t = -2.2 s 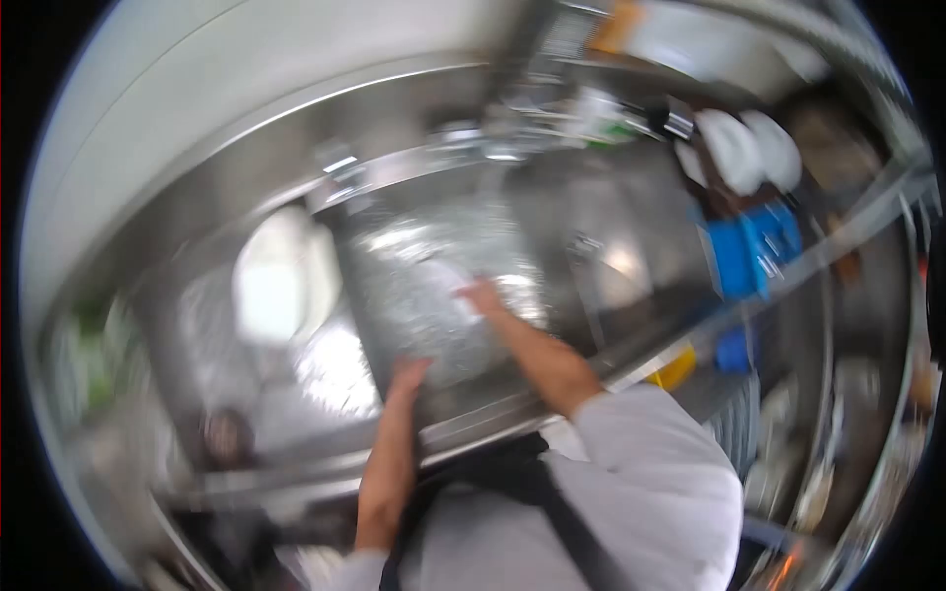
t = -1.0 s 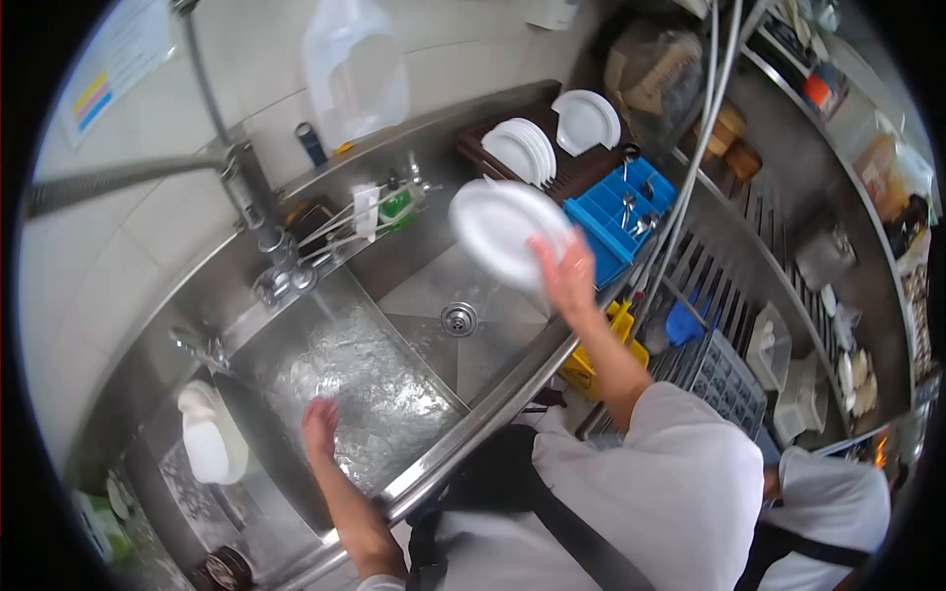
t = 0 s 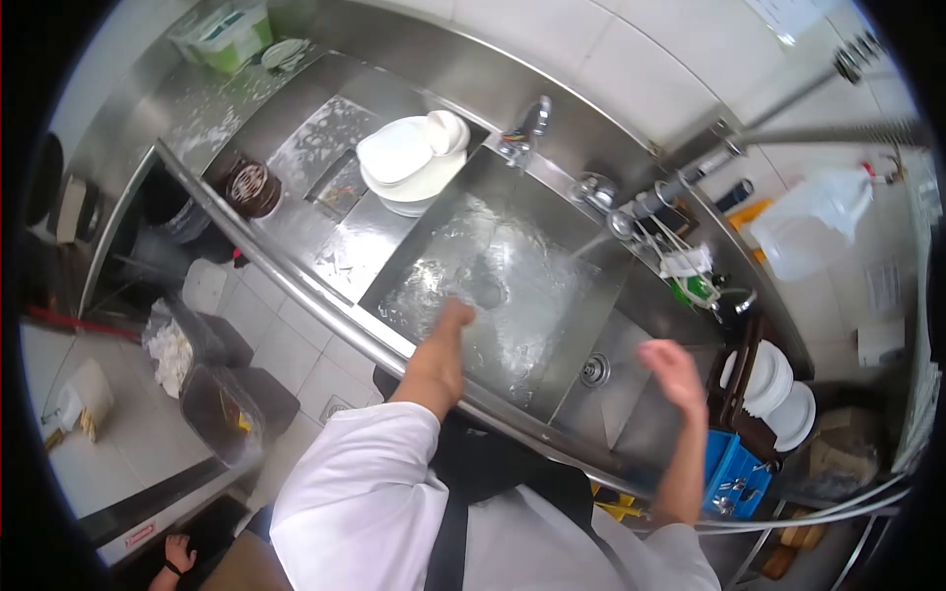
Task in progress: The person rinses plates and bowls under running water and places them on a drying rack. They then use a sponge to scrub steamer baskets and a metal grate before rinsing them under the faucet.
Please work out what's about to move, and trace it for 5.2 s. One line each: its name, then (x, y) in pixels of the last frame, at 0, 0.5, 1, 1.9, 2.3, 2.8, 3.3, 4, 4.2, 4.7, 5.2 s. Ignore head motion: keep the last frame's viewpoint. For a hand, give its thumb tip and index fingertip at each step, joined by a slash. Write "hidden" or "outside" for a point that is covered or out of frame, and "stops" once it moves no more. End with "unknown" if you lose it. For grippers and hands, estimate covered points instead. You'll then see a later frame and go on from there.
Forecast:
small white bowl: (443, 130) (433, 110) (463, 139) (492, 302) (477, 335) (477, 286) (542, 208) (576, 258) (606, 272) (763, 531) outside
small white bowl: (446, 129) (436, 109) (465, 140) (502, 314) (487, 343) (481, 299) (542, 212) (606, 237) (646, 263) (751, 536) (611, 586)
left hand: (466, 315)/(460, 305) (428, 132)/(419, 111) (467, 140)/(470, 129) (503, 325)/(507, 307) (477, 344)/(483, 326) (432, 308)/(450, 299) (538, 180)/(555, 209) (619, 210)/(620, 240) (660, 238)/(655, 263) (694, 398)/(682, 386) (664, 384)/(658, 371)
right hand: (649, 354)/(645, 351) (513, 249)/(497, 241) (500, 361)/(494, 359) (513, 310)/(513, 316) (497, 356)/(508, 345) (487, 309)/(510, 309) (546, 216)/(573, 210) (603, 283)/(643, 238) (648, 310)/(689, 278) (751, 536)/(752, 532) (612, 586)/outside

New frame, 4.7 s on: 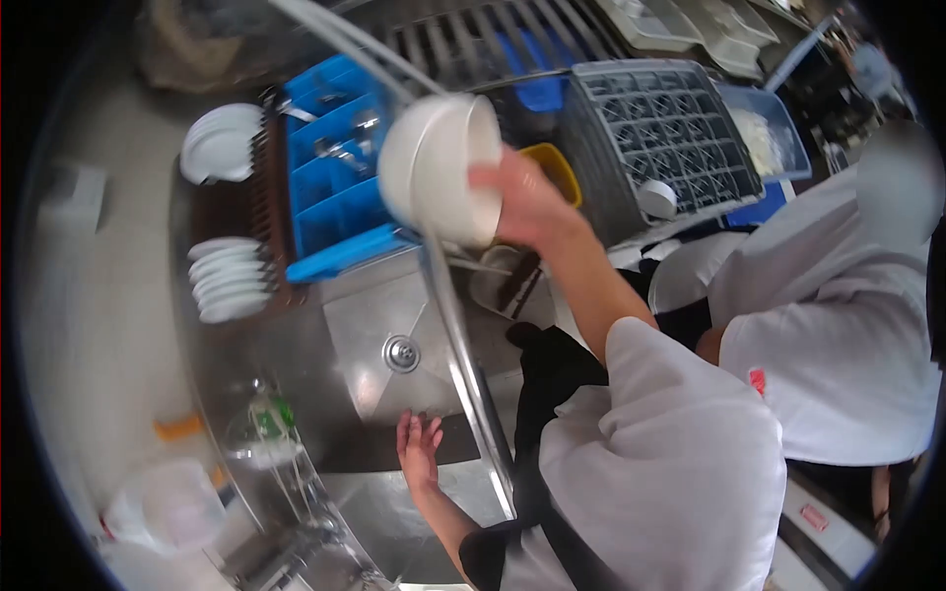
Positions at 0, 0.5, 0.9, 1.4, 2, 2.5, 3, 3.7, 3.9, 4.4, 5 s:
small white bowl: (424, 165) (630, 111) (623, 116) (651, 155) stops
small white bowl: (457, 170) (632, 113) (626, 114) (642, 126) (693, 236) stops
square white dishes: outside outside outside outside outside outside (480, 582) outside (455, 568) (487, 518) (475, 528)
square white dishes: hidden hidden hidden hidden hidden outside (483, 581) outside (454, 563) (490, 510) (474, 519)
left hand: (412, 421)/(411, 411) (428, 420)/(421, 414) (436, 399)/(434, 395) (457, 544)/(453, 551) (481, 530)/(474, 522) outside (481, 588)/(479, 586) outside (458, 569)/(434, 567) (495, 507)/(492, 500) (476, 524)/(479, 509)
right hand: (459, 173)/(441, 140) (634, 116)/(652, 113) (632, 114)/(634, 108) (652, 133)/(658, 118) (491, 561)/(473, 554) (491, 543)/(497, 543) (463, 551)/(464, 551) outside (451, 567)/(455, 554) (488, 510)/(480, 500) (481, 519)/(474, 504)

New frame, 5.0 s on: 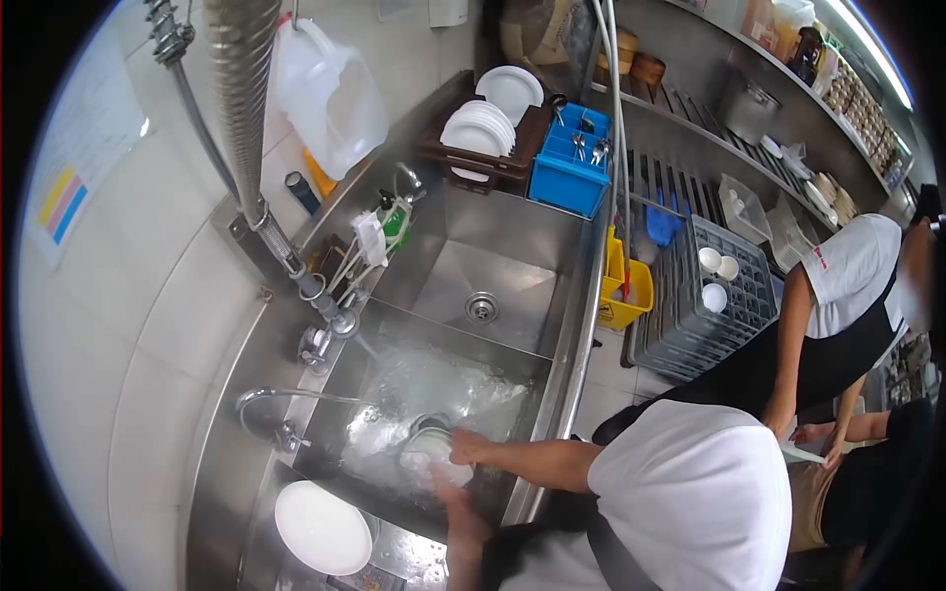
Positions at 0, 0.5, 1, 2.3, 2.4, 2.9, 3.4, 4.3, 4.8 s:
square white dishes: (436, 458) (429, 454) (497, 326) (637, 50) (634, 47) (634, 44) (633, 42) (633, 42) hidden
square white dishes: (433, 458) (433, 457) (398, 395) (532, 263) (532, 264) (539, 262) (609, 170) (646, 63) (611, 57)
left hand: (430, 465)/(436, 462) (433, 457)/(434, 448) (418, 393)/(412, 379) (514, 257)/(501, 259) (516, 259)/(502, 261) (522, 257)/(510, 261) (600, 168)/(586, 167) (542, 250)/(518, 256) (541, 483)/(529, 490)
right hand: (453, 451)/(454, 435) (452, 440)/(440, 426) (522, 298)/(523, 272) (638, 55)/(645, 52) (631, 49)/(638, 46) (606, 54)/(613, 58) (655, 137)/(632, 147) (649, 61)/(661, 53) (602, 70)/(611, 66)

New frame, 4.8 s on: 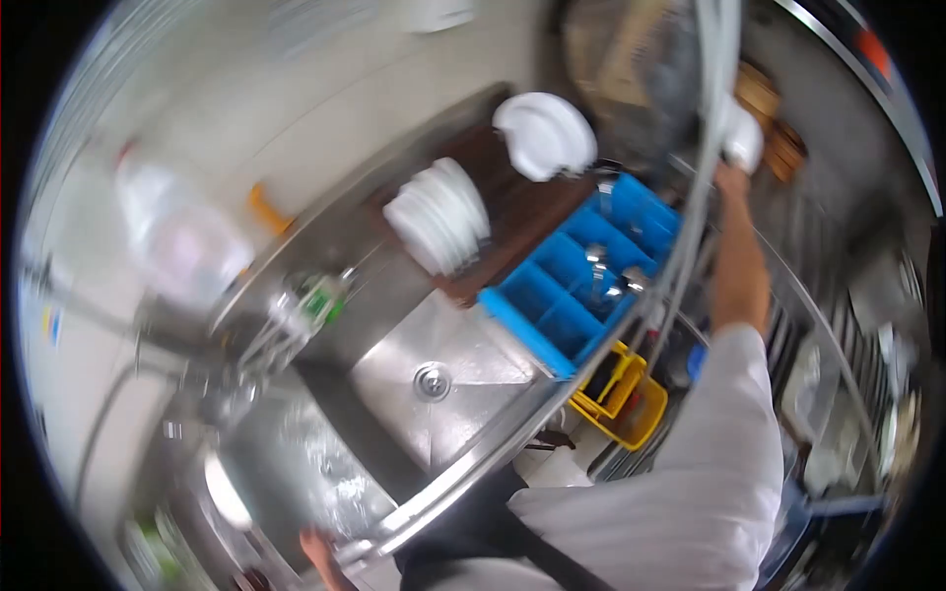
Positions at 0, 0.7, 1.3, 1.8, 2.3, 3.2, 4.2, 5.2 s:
large shallow white bowl: (226, 491) (226, 491) (248, 467) (238, 491) (223, 469) (318, 473) (286, 499) (282, 500)
stack of bluish-white bowls: hidden hidden hidden hidden (210, 479) (210, 479) (245, 456) (210, 467)
left hand: (312, 522)/(310, 518) (334, 459)/(338, 457) (271, 472)/(278, 470) (267, 502)/(267, 498) (252, 481)/(246, 471) (337, 499)/(339, 497) (269, 469)/(270, 475) (234, 481)/(232, 468)
right hand: (718, 153)/(739, 153) (376, 531)/(366, 525) (324, 473)/(321, 479) (309, 476)/(310, 484) (250, 451)/(254, 431) (370, 447)/(375, 440) (343, 509)/(355, 495) (341, 512)/(354, 498)

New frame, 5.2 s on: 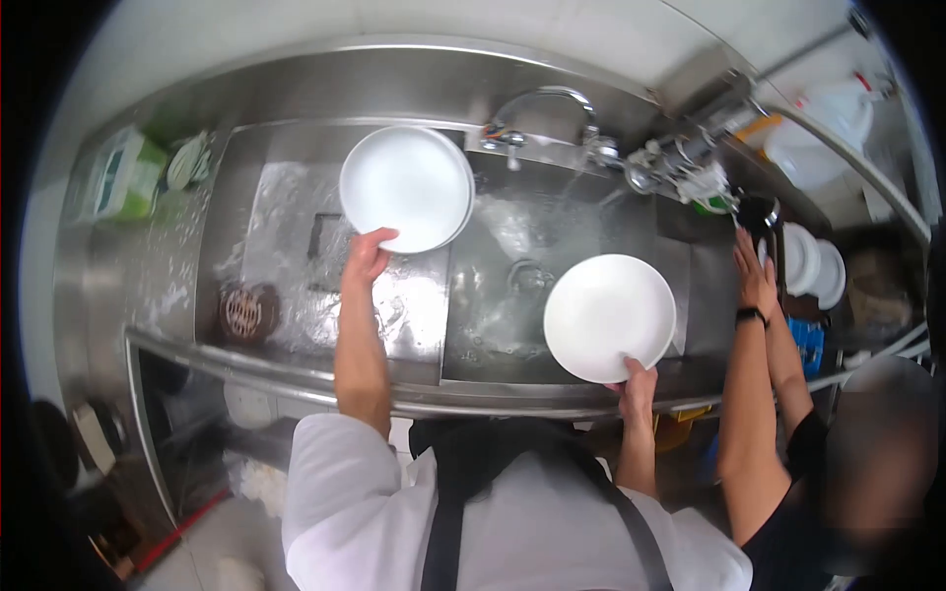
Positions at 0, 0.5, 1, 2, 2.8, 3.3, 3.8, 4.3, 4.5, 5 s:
large shallow white bowl: (609, 318) (613, 312) (635, 316) (655, 299) (644, 321) (631, 329) (663, 315) (763, 336) (821, 364) (870, 372)
stack of bluish-white bowls: (406, 189) (549, 246) (519, 280) (574, 195) (451, 229) (453, 246) (518, 215) (630, 257) (655, 269) (745, 307)
left hand: (393, 232)/(391, 210) (504, 224)/(529, 206) (483, 260)/(483, 247) (506, 207)/(525, 181) (421, 234)/(428, 227) (422, 248)/(431, 241) (482, 215)/(487, 216) (572, 252)/(566, 235) (604, 256)/(595, 246) (720, 318)/(705, 294)
right hand: (630, 357)/(632, 346) (632, 352)/(641, 339) (649, 359)/(661, 347) (677, 344)/(688, 330) (662, 364)/(673, 348) (656, 374)/(661, 359) (669, 357)/(676, 343) (760, 380)/(756, 366) (807, 398)/(806, 389) (868, 378)/(869, 386)

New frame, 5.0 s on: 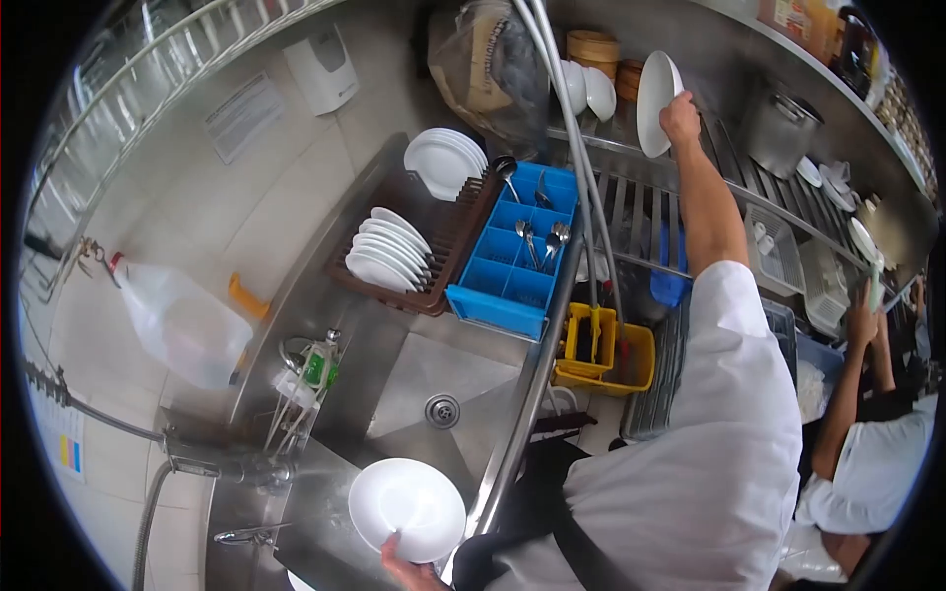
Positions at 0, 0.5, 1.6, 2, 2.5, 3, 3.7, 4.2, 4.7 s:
large shallow white bowl: (659, 103) (635, 86) (621, 97) stops
stack of bluish-white bowls: (406, 510) (406, 517) (543, 371) (678, 178) (673, 113) (659, 102) (640, 99) (689, 121) (710, 195)
left hand: (404, 546)/(392, 530) (403, 548)/(407, 538) (505, 396)/(497, 384) (479, 399)/(444, 370) (354, 514)/(351, 495) (355, 499)/(352, 483) (360, 525)/(350, 514) (443, 569)/(429, 577) (476, 531)/(480, 529)
right hand: (670, 108)/(684, 102) (631, 97)/(646, 83) (583, 391)/(567, 376) (716, 208)/(709, 192) (681, 97)/(697, 85) (646, 106)/(657, 84) (631, 121)/(649, 98) (664, 141)/(680, 122) (479, 471)/(465, 455)

